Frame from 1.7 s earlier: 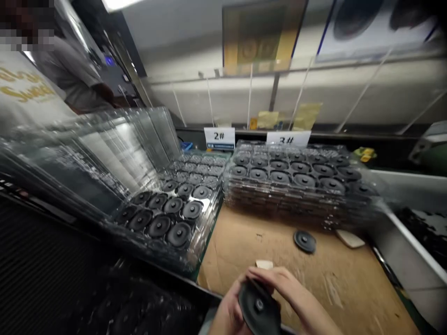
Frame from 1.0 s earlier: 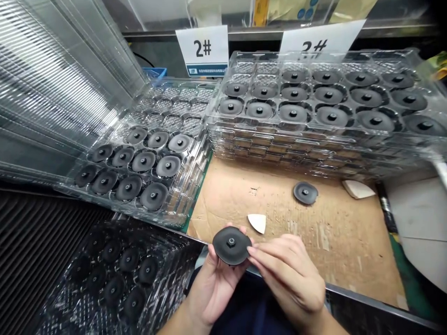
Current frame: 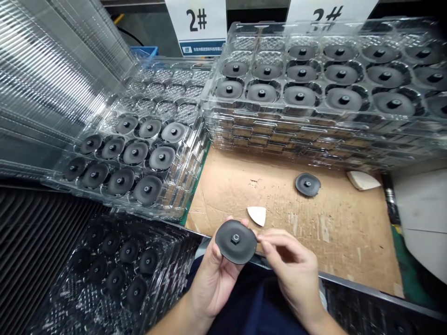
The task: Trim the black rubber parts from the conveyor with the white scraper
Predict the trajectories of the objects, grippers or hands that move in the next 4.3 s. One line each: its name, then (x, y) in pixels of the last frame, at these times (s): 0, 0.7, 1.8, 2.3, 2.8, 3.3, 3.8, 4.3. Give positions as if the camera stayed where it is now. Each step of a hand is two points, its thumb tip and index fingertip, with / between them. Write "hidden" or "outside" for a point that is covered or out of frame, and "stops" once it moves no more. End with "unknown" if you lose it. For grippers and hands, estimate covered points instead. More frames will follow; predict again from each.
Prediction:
black rubber disc: (235, 241) (219, 224) (257, 234) (264, 246) (272, 259) (258, 227) (267, 246) (265, 242)
white wedge-shaped scraper: (257, 215) (256, 214) (259, 226) (272, 241) (267, 229) (285, 236) (263, 228) (277, 266)
left hand: (216, 242)/(230, 219) (208, 223)/(212, 210) (263, 247)/(259, 214) unknown
right hand: (262, 239)/(258, 239) (257, 217)/(256, 207) (277, 245)/(259, 227) (287, 242)/(257, 242) (293, 234)/(269, 226) (286, 237)/(280, 227) (273, 238)/(255, 225) (281, 263)/(262, 255)

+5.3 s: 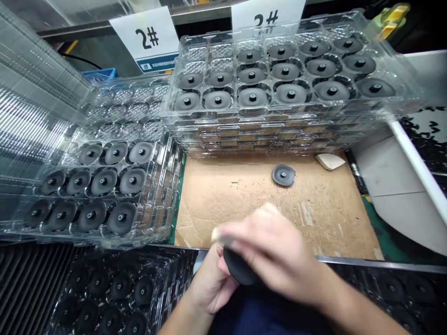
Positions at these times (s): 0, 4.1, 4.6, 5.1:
black rubber disc: (242, 263) hidden hidden (259, 281)
white wedge-shaped scraper: (223, 238) (264, 207) stops

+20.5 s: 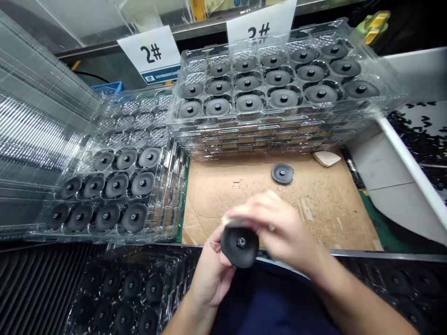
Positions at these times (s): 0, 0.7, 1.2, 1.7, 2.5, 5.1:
black rubber disc: hidden (230, 234) (241, 241) (234, 263) (219, 237) hidden
white wedge-shaped scraper: (237, 223) (225, 248) (260, 244) (222, 244) (245, 205) (245, 205)
right hand: (247, 224)/(228, 227) (235, 253)/(214, 244) (265, 244)/(247, 241) (240, 245)/(220, 252) (255, 230)/(247, 229) unknown

